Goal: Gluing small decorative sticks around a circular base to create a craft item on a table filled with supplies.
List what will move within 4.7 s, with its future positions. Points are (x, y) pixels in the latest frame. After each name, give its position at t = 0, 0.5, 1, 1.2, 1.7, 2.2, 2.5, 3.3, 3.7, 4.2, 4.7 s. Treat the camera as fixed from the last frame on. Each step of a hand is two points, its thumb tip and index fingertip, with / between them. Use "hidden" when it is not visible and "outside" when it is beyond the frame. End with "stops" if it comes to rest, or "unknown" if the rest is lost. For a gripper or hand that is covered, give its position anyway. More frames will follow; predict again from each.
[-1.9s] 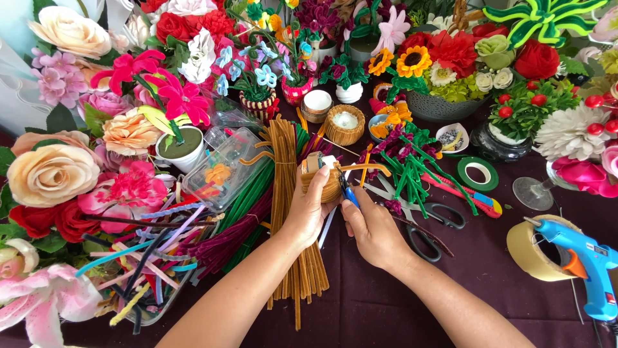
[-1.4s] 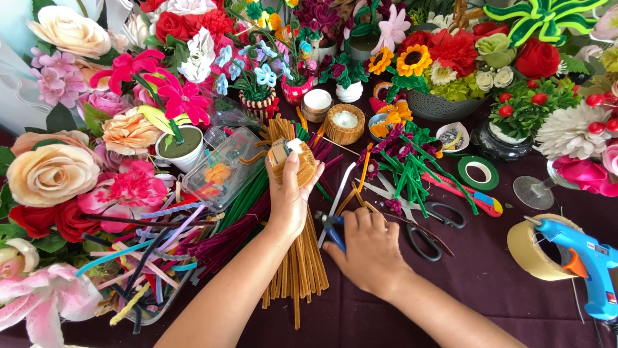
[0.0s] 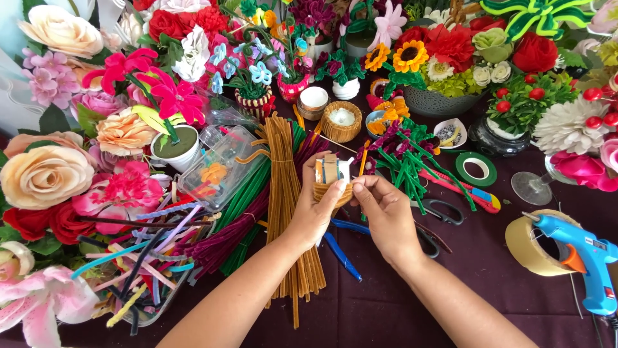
round base wrapped in brown pipe cleaners: (332, 180) (332, 179) (335, 178) (332, 172) (312, 169) (314, 168) (316, 169) (327, 179) (329, 183) (332, 184) (313, 171)
short brown pipe cleaner piece: (344, 203) (344, 203) (344, 203) (344, 203) (344, 203) (344, 203) (342, 207) (354, 182) (352, 171) (354, 170) (348, 179)
left hand: (342, 186)/(329, 157) (349, 193)/(324, 154) (351, 193)/(332, 152) (346, 185)/(330, 147) (319, 162)/(310, 147) (321, 166)/(310, 148) (324, 172)/(315, 153) (325, 188)/(336, 165) (327, 197)/(345, 161) (332, 196)/(346, 164) (298, 174)/(318, 148)
right hand: (356, 186)/(350, 185) (349, 191)/(351, 182) (347, 188)/(346, 187) (354, 183)/(350, 181) (342, 203)/(350, 203) (360, 194)/(359, 190) (353, 210)/(355, 205) (353, 187)/(350, 182) (359, 181)/(351, 184) (361, 178)/(350, 176) (370, 177)/(358, 168)

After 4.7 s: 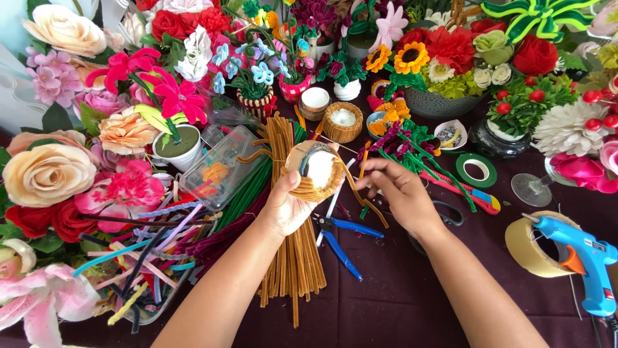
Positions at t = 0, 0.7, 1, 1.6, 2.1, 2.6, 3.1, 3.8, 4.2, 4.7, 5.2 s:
round base wrapped in brown pipe cleaners: (315, 171) (328, 184) (328, 183) (327, 174) (331, 178) (334, 180) (332, 179) (330, 176) (331, 177) (332, 181) (333, 184)
short brown pipe cleaner piece: (350, 179) (353, 202) (356, 204) (364, 171) (351, 188) stops
left hand: (300, 174)/(320, 148) (309, 174)/(341, 172) (307, 174)/(339, 170) (354, 195)/(321, 145) (351, 196)/(329, 148) (347, 197)/(336, 152) (347, 196)/(331, 151) (354, 194)/(330, 150) (349, 193)/(331, 155) (334, 174)/(327, 159) (338, 177)/(338, 156)
right hand: (371, 177)/(359, 168) (359, 194)/(356, 198) (363, 197)/(359, 200) (373, 173)/(368, 173) (360, 190)/(359, 193) (355, 193)/(357, 197) (356, 191)/(354, 192) (362, 188)/(347, 181) (357, 188)/(347, 183) (351, 191)/(348, 191) (353, 190)/(348, 191)

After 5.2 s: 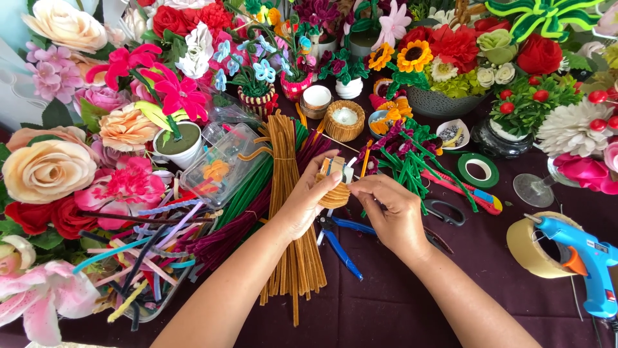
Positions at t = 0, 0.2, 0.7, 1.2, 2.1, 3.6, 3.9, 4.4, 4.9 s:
round base wrapped in brown pipe cleaners: (333, 182) (332, 183) (318, 170) (306, 165) (320, 173) (319, 172) (332, 180) (337, 182) (337, 183)
blue-handled wire cutters: (339, 234) (339, 234) (339, 234) (360, 200) (352, 198) (348, 235) stops
short brown pipe cleaner piece: (351, 186) (351, 186) (328, 161) (318, 154) (343, 171) hidden hidden hidden hidden
left hand: (339, 175)/(339, 155) (339, 176)/(339, 157) (319, 160)/(318, 150) (308, 157)/(301, 146) (331, 173)/(316, 153) (325, 171)/(312, 149) (341, 184)/(328, 157) (346, 192)/(333, 159) (346, 190)/(338, 160)
right hand: (354, 188)/(349, 189) (355, 187)/(351, 187) (338, 257)/(343, 212) (356, 219)/(355, 202) (353, 200)/(345, 216) (348, 193)/(344, 188) (360, 184)/(353, 180) stops

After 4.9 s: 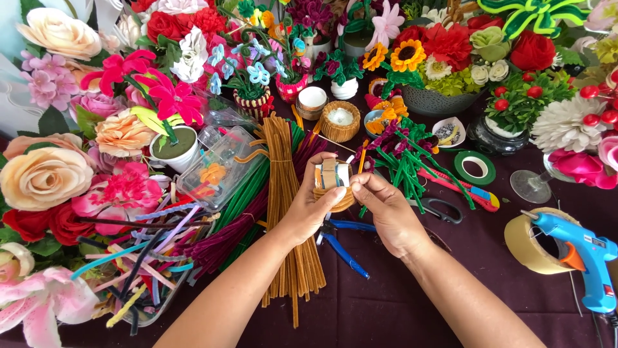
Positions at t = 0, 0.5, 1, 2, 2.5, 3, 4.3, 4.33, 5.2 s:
round base wrapped in brown pipe cleaners: (333, 184) (328, 178) (331, 179) (304, 166) (303, 166) (298, 162) (293, 159) (293, 159) (295, 172)
long brown pipe cleaner: hidden hidden hidden hidden hidden (310, 210) (428, 166) (430, 162) (389, 130)
long brown pipe cleaner: hidden hidden hidden hidden hidden hidden (418, 186) (424, 177) (360, 226)
left hand: (341, 190)/(333, 161) (344, 191)/(324, 157) (351, 195)/(330, 153) (307, 158)/(302, 139) (304, 157)/(299, 139) (299, 152)/(295, 134) (296, 153)/(290, 135) (295, 153)/(290, 134) (270, 159)/(311, 154)
right hand: (353, 185)/(347, 185) (351, 183)/(348, 183) (347, 190)/(346, 184) (306, 251)/(301, 259) (314, 232)/(308, 232) (327, 216)/(319, 214) (538, 153)/(526, 143) (532, 155)/(526, 142) (460, 230)/(412, 194)

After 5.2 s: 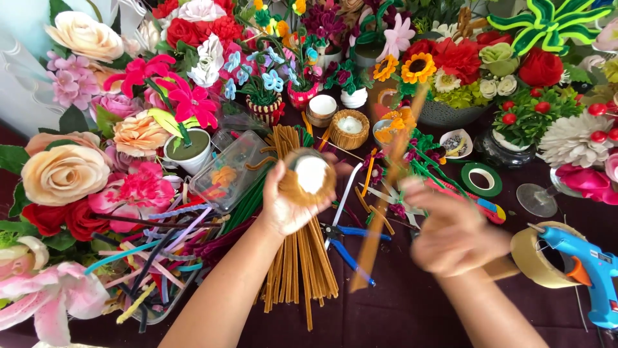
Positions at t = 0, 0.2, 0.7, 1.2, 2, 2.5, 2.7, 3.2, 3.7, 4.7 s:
round base wrapped in brown pipe cleaners: (308, 178) (320, 198) (320, 183) (330, 182) (329, 174) (328, 177) (330, 181) (335, 184) stops
long brown pipe cleaner: (402, 140) (360, 208) (459, 197) (430, 210) (409, 198) (435, 215) (435, 214) (430, 216) (426, 212) (425, 210)
long brown pipe cleaner: (374, 232) (367, 247) (378, 265) stops
left hand: (284, 164)/(324, 160) (299, 183)/(347, 176) (303, 163)/(340, 159) (323, 177)/(337, 160) (348, 189)/(331, 149) (347, 192)/(326, 143) (345, 195)/(334, 148) (344, 200)/(341, 153) (345, 201)/(340, 156) (340, 199)/(340, 157)
right hand: (470, 239)/(423, 203) (370, 252)/(369, 251) (412, 211)/(402, 209) (364, 183)/(360, 181) (364, 184)/(354, 174) (360, 190)/(354, 189) (363, 191)/(357, 192) (363, 195)/(356, 198) (361, 194)/(356, 201) (360, 191)/(353, 194)

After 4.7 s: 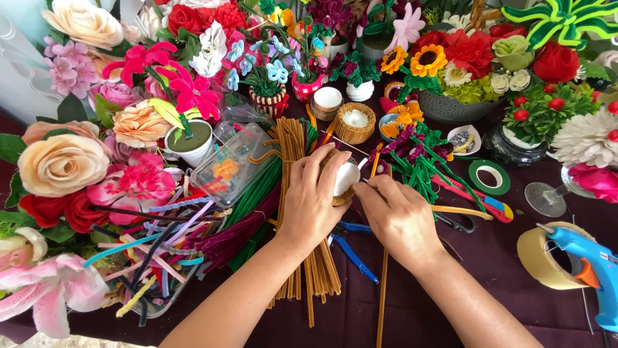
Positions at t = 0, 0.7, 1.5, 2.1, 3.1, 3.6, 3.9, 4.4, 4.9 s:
round base wrapped in brown pipe cleaners: (342, 180) (336, 175) (338, 178) (336, 179) (305, 162) (324, 172) (321, 171) (322, 172) (296, 159)
blue-handled wire cutters: (350, 242) (350, 242) (350, 242) (350, 242) (366, 197) (355, 198) (353, 198) (352, 198) (334, 227)
long brown pipe cleaner: (435, 208) (433, 205) (406, 196) (418, 188) (357, 126) (384, 148) (383, 148) (383, 148) (381, 171)
left hand: (346, 195)/(348, 151) (362, 193)/(335, 146) (338, 170)/(340, 148) (346, 184)/(343, 154) (306, 152)/(305, 144) (330, 169)/(322, 148) (326, 168)/(320, 149) (327, 169)/(319, 149) (303, 158)/(288, 139)
right hand: (367, 187)/(360, 190) (373, 185)/(356, 179) (361, 187)/(355, 184) (363, 184)/(360, 185) (359, 215)/(354, 209) (350, 205)/(345, 212) (347, 201)/(345, 215) (346, 199)/(344, 222) (325, 242)/(349, 214)

